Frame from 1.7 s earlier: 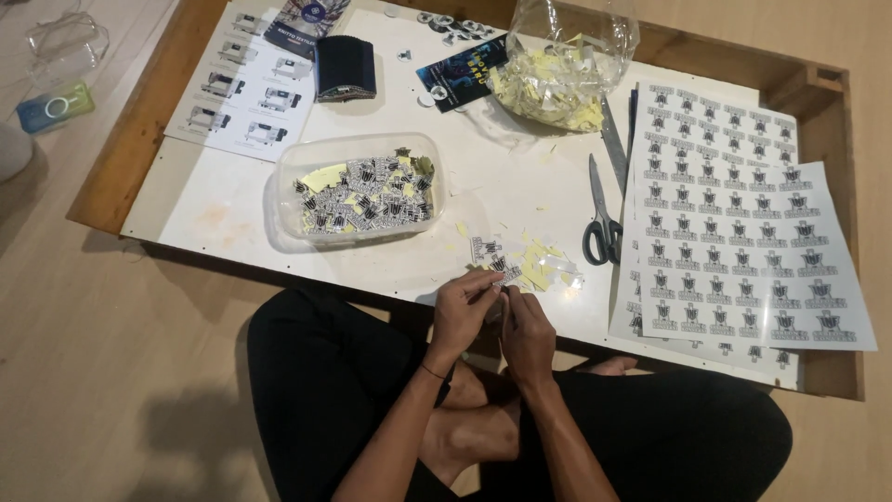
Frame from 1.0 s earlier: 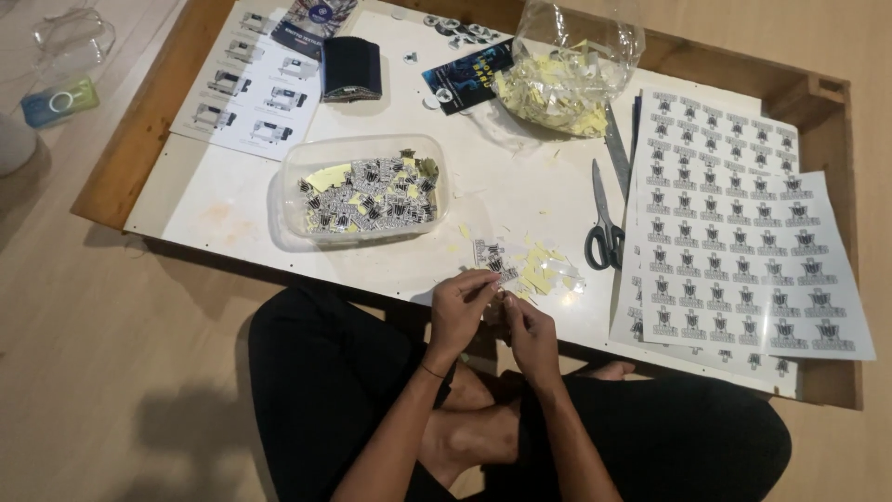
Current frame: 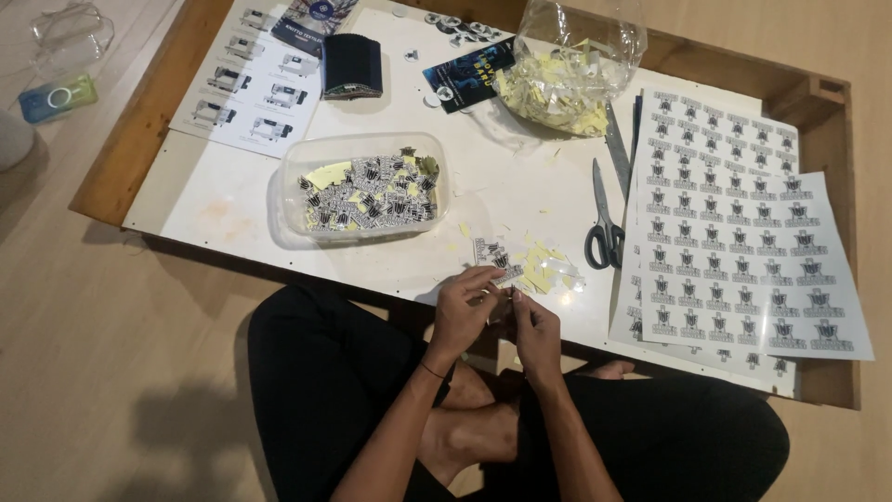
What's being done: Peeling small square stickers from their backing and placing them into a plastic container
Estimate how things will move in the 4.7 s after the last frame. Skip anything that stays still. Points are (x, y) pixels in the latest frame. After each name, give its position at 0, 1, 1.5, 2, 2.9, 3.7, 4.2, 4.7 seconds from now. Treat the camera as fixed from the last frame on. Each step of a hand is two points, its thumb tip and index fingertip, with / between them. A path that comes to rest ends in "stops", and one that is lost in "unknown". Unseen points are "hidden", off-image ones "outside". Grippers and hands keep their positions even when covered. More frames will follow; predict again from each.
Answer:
small black snips: (510, 296) (503, 303) (503, 302) (503, 302) (504, 300) (501, 300) (506, 307) (505, 316)
right hand: (518, 296)/(502, 296) (509, 296)/(493, 318) (508, 293)/(494, 322) (509, 293)/(492, 320) (509, 299)/(491, 307) (500, 298)/(486, 308) (512, 300)/(502, 293) (510, 300)/(497, 298)

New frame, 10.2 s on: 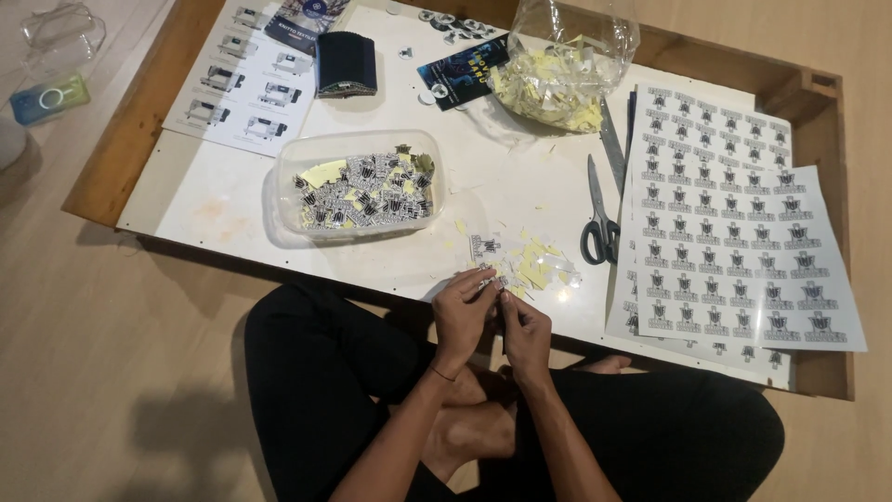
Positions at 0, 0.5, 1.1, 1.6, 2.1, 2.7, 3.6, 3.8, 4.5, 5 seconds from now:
small black-and-white printed sticker: (489, 279) (491, 280) (493, 279) (494, 279) (493, 279) (499, 281) (501, 277) (501, 276) (500, 293) (499, 289)
small black snips: (500, 310) (498, 308) (497, 307) (497, 307) (501, 305) (510, 301) (508, 304) (511, 304) (520, 314) hidden
left hand: (498, 282)/(495, 266) (490, 282)/(495, 264) (491, 283)/(499, 266) (491, 282)/(500, 268) (482, 282)/(496, 265) (487, 289)/(500, 270) (496, 284)/(487, 256) (494, 283)/(486, 257) (496, 295)/(505, 282) (504, 289)/(503, 275)
right hand: (505, 295)/(489, 295) (504, 298)/(488, 307) (499, 298)/(487, 293) (500, 300)/(487, 294) (507, 297)/(495, 290) (516, 294)/(506, 300) (503, 297)/(498, 299) (507, 297)/(504, 295) (524, 286)/(509, 281) (508, 302)/(508, 279)

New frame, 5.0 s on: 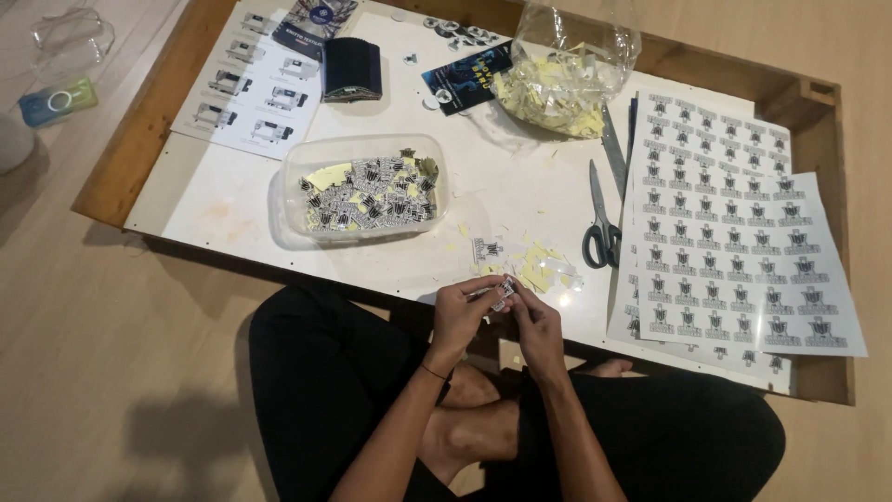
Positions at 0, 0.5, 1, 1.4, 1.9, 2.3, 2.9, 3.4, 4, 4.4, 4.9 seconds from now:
small black-and-white printed sticker: (502, 291) (502, 292) (491, 295) (485, 287) (479, 281) (485, 283) (487, 283) (488, 284) (490, 280) stops
small black snips: hidden hidden hidden (525, 304) (508, 302) (508, 303) (509, 303) (510, 304) (514, 300) (513, 300) (503, 303)
left hand: (506, 291)/(506, 277) (505, 293)/(504, 277) (497, 300)/(507, 278) (501, 290)/(481, 264) (489, 282)/(482, 272) (502, 288)/(493, 281) (500, 288)/(494, 282) (501, 288)/(496, 284) (507, 292)/(499, 293) (502, 284)/(497, 284) (495, 279)/(492, 273)
right hand: (511, 304)/(511, 281) (513, 302)/(513, 283) (510, 299)/(508, 286) (512, 301)/(509, 300) (515, 298)/(497, 307) (513, 297)/(506, 323) (513, 297)/(507, 327) (512, 296)/(507, 327) (506, 301)/(503, 299) (510, 297)/(503, 299) (501, 300)/(486, 308)

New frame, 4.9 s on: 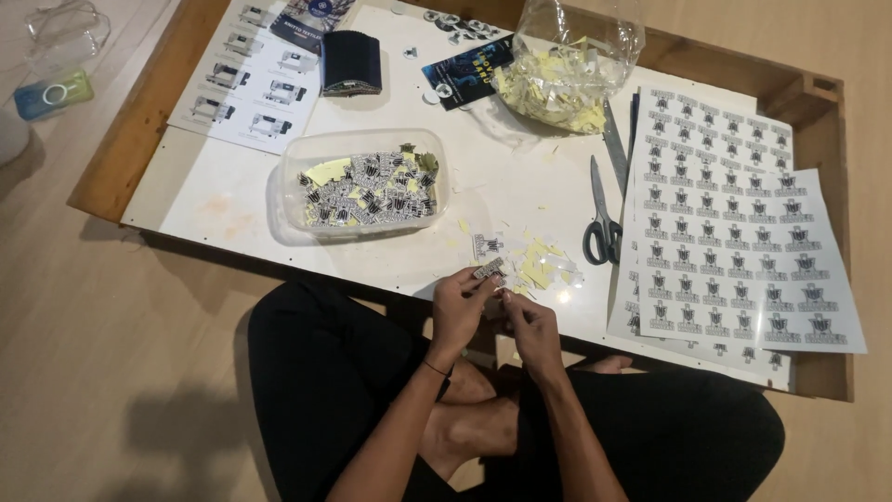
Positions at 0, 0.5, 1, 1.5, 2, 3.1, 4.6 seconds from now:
small black-and-white printed sticker: (489, 271) (490, 270) (492, 273) (494, 277) (485, 274) (502, 283) (510, 285)
small black snips: (503, 300) (502, 300) (503, 301) (504, 302) (511, 300) (508, 296) (537, 291)
right hand: (502, 297)/(486, 306) (505, 293)/(496, 322) (503, 294)/(496, 326) (502, 295)/(498, 326) (517, 291)/(499, 311) (513, 295)/(508, 280) (526, 288)/(521, 290)

